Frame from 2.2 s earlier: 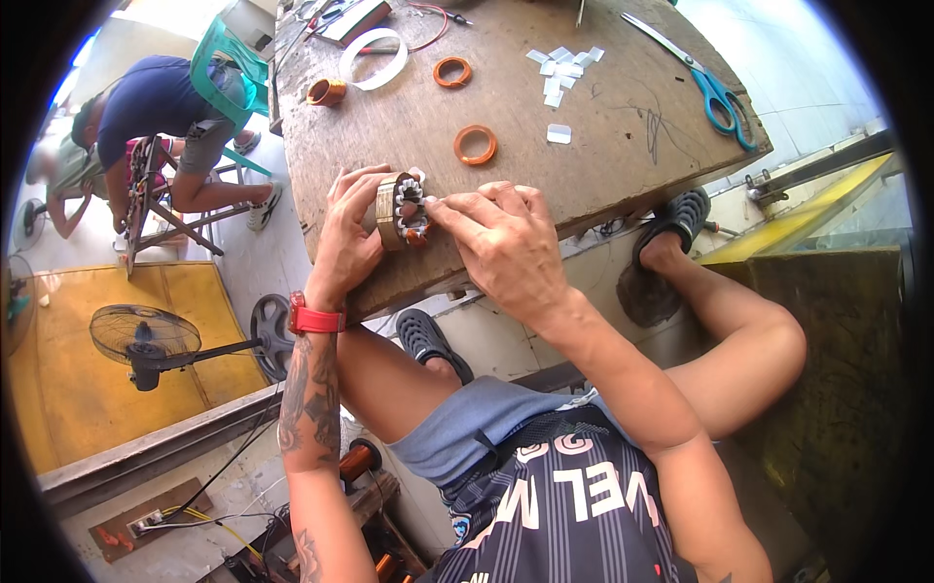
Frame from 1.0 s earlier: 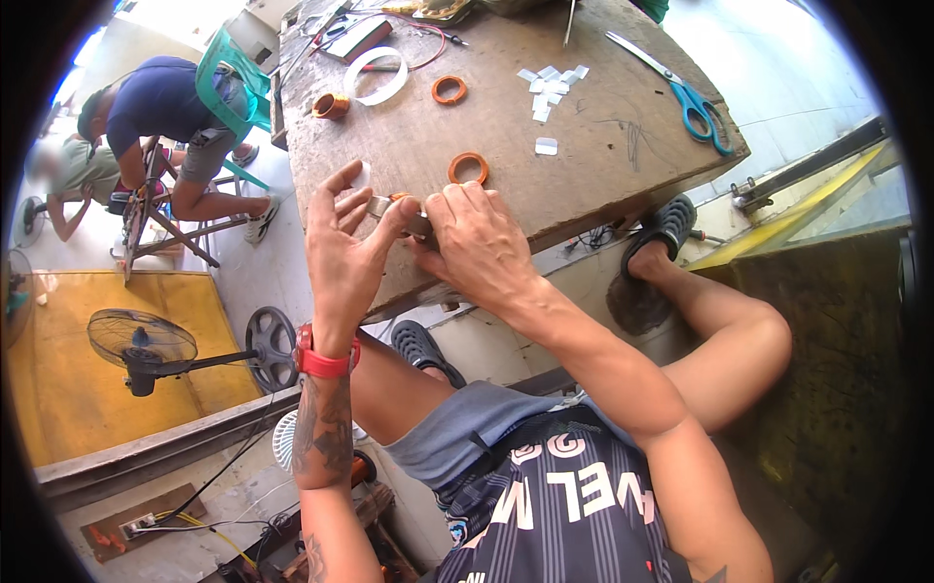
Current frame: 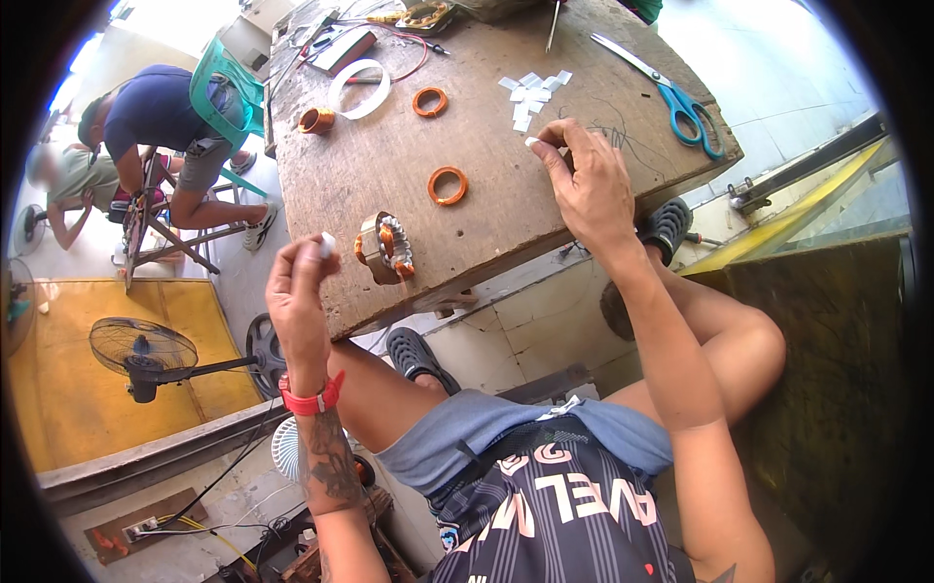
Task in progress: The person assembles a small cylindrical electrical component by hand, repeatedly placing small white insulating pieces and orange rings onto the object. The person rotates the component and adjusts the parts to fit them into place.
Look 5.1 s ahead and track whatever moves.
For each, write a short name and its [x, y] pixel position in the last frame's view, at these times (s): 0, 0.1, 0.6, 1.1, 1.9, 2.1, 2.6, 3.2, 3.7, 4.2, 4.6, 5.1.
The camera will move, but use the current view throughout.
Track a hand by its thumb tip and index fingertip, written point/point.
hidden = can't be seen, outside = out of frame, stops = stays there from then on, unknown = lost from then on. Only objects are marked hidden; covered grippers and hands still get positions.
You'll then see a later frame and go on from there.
small white insulating piece: [531, 141] [532, 142] [528, 149] [528, 150] [513, 183] [444, 291] [432, 304] [447, 327] [506, 355] [438, 335] [350, 291] hidden
left hand: [321, 250]/[319, 223] [344, 260]/[346, 244] [377, 263]/[385, 248] [401, 305]/[392, 253] [421, 305]/[362, 221] [418, 294]/[365, 199] [433, 328]/[349, 265] [438, 340]/[434, 320] [491, 363]/[487, 345] [434, 340]/[430, 326] [348, 303]/[335, 289] [363, 269]/[357, 253]
right hand: [534, 147]/[544, 143] [537, 147]/[547, 143] [535, 157]/[544, 152] [535, 157]/[544, 151] [519, 191]/[524, 182] [452, 298]/[449, 277] [441, 311]/[428, 277] [523, 168]/[511, 157] [556, 66]/[559, 62] [464, 351]/[447, 326] [468, 277]/[460, 247] [493, 223]/[494, 208]

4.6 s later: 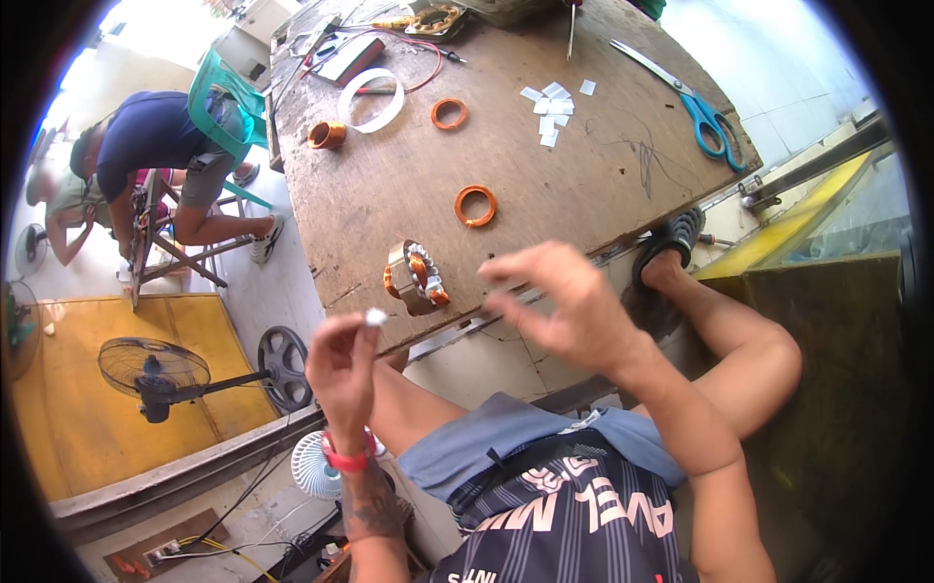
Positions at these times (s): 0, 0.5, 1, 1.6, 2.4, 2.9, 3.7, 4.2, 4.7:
orange copper wire coil: [474, 206] [474, 206] [473, 203] [458, 224] [442, 229] [434, 234] [453, 257] [450, 262] [445, 269]
left hand: [373, 329]/[359, 315] [385, 291]/[379, 275] [344, 285]/[312, 265] [441, 216]/[455, 190] [428, 218]/[434, 199] [420, 221]/[421, 200] [383, 296]/[362, 262] [384, 305]/[393, 279] [383, 299]/[393, 275]
right hand: [501, 302]/[492, 272] [524, 246]/[524, 230] [491, 219]/[483, 203] [459, 220]/[462, 226] [446, 249]/[440, 234] [443, 251]/[434, 227] [462, 284]/[456, 258] [464, 289]/[459, 272] [468, 294]/[459, 273]

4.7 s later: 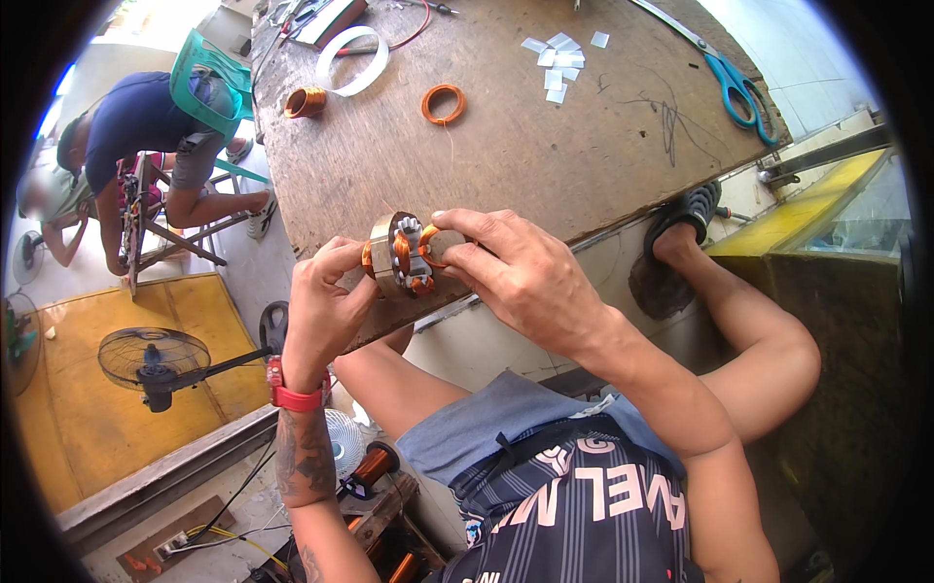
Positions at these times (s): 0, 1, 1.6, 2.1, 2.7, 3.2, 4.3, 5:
orange copper wire coil: [436, 245] [421, 255] [417, 256] hidden hidden hidden hidden hidden
left hand: [371, 278]/[382, 251] [385, 284]/[400, 251] [380, 299]/[388, 276] [375, 282]/[374, 250] [392, 270]/[394, 232] [397, 303]/[341, 234] [423, 268]/[368, 196] [577, 146]/[550, 96]
right hand: [465, 272]/[453, 249] [458, 277]/[445, 257] [466, 281]/[445, 258] [436, 258]/[433, 242] [430, 258]/[425, 237] [448, 294]/[435, 238] [479, 245]/[512, 160] [642, 215]/[638, 202]

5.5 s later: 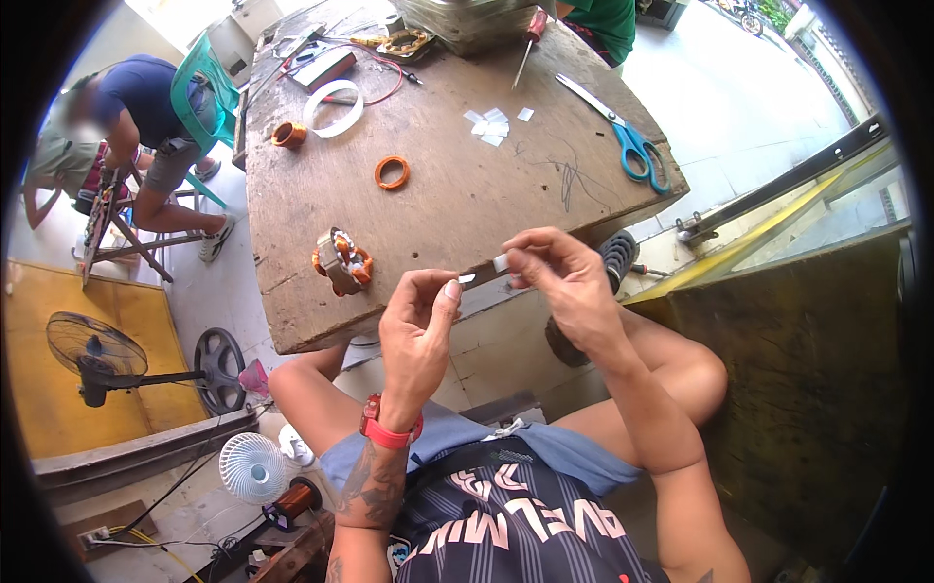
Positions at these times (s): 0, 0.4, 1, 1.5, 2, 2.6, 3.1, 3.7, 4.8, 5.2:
motor stator with copper windings: [341, 261] [341, 261] [341, 261] [341, 261] [341, 261] [341, 261] [345, 260] [344, 264] [348, 279] [349, 282]
small white insulating piece: [501, 262] [471, 283] [454, 307] [449, 326] [448, 330] [424, 345] hidden hidden hidden [377, 281]
small white insulating piece: [466, 278] [468, 294] [442, 312] [440, 331] [437, 334] [411, 355] hidden hidden hidden [330, 262]
left hand: [452, 283]/[453, 277] [465, 302]/[456, 269] [443, 321]/[440, 297] [439, 341]/[434, 320] [439, 346]/[429, 323] [414, 364]/[409, 346] [377, 300]/[338, 282] [357, 307]/[332, 285] [354, 313]/[335, 288] [353, 316]/[338, 287]
right hand: [510, 258]/[502, 241] [474, 277]/[474, 274] [466, 325]/[457, 295] [464, 336]/[455, 318] [459, 339]/[455, 317] [439, 361]/[425, 347] [377, 257]/[376, 251] [417, 225]/[428, 215] [390, 299]/[375, 287] [390, 296]/[384, 278]

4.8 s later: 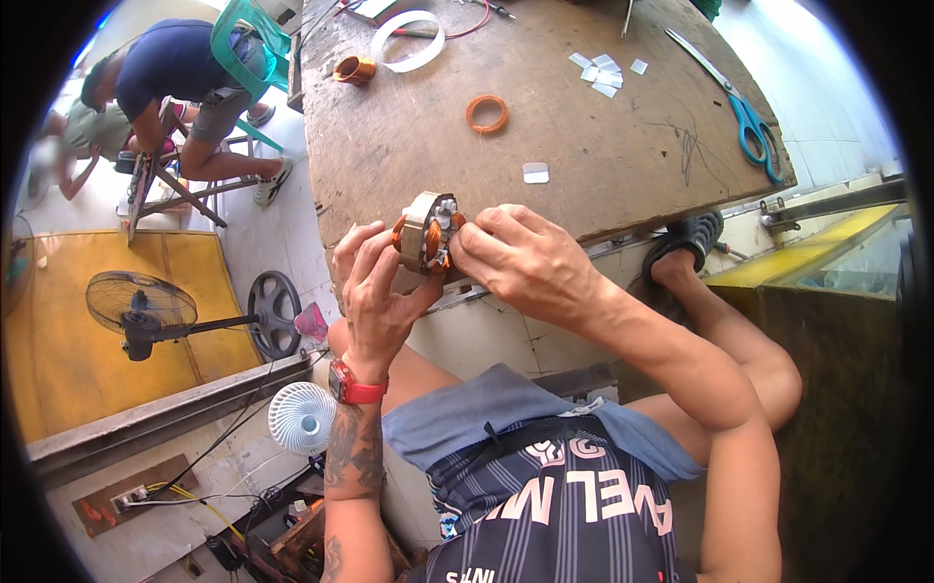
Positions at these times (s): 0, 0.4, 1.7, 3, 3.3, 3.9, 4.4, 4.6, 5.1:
motor stator with copper windings: [429, 233] [429, 237] [429, 236] [432, 237] [432, 238] [429, 242] [429, 253] [427, 263] [437, 287]
small white insulating piece: hidden [466, 240] hidden [485, 242] [460, 246] [452, 249] [458, 253] [457, 256] [459, 271]
left hand: [432, 271]/[413, 243] [431, 274]/[416, 242] [436, 273]/[420, 235] [434, 276]/[422, 235] [434, 277]/[422, 236] [434, 278]/[424, 247] [439, 286]/[430, 254] [437, 288]/[434, 266] [434, 295]/[438, 291]
right hand: [478, 261]/[461, 246] [481, 258]/[475, 237] [476, 251]/[458, 229] [495, 257]/[482, 227] [477, 258]/[473, 238] [469, 262]/[470, 245] [489, 284]/[478, 263] [489, 285]/[477, 262] [483, 292]/[473, 275]

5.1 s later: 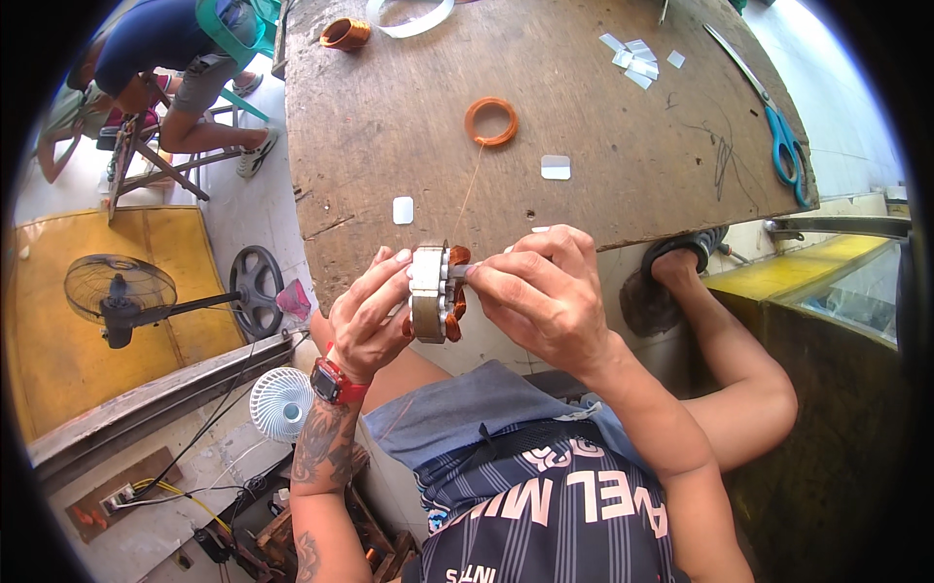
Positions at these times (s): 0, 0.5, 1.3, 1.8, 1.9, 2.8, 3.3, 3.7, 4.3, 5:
motor stator with copper windings: [433, 293] [419, 256] [424, 230] [427, 228] [427, 228] [420, 218] [424, 225] [421, 214] [419, 205] [421, 205]
small white insulating piece: [458, 271] [445, 260] [441, 242] [420, 330] [422, 335] hidden hidden hidden hidden [460, 199]
small white insulating piece: [403, 210] [403, 210] hidden hidden hidden hidden [379, 192] hidden hidden hidden
left hand: [427, 293]/[432, 291] [421, 288]/[414, 268] [429, 274]/[408, 248] [410, 347]/[394, 322] [418, 354]/[403, 333] [397, 216]/[406, 185] [371, 201]/[371, 187] [411, 212]/[417, 167] [412, 215]/[419, 165] [425, 209]/[422, 166]
right hand: [483, 294]/[474, 278] [470, 281]/[465, 256] [470, 270]/[456, 242] [448, 363]/[433, 330] [445, 369]/[429, 342] [458, 220]/[465, 198] [455, 217]/[461, 200] [450, 213]/[461, 197] [463, 220]/[465, 194] [480, 236]/[464, 203]

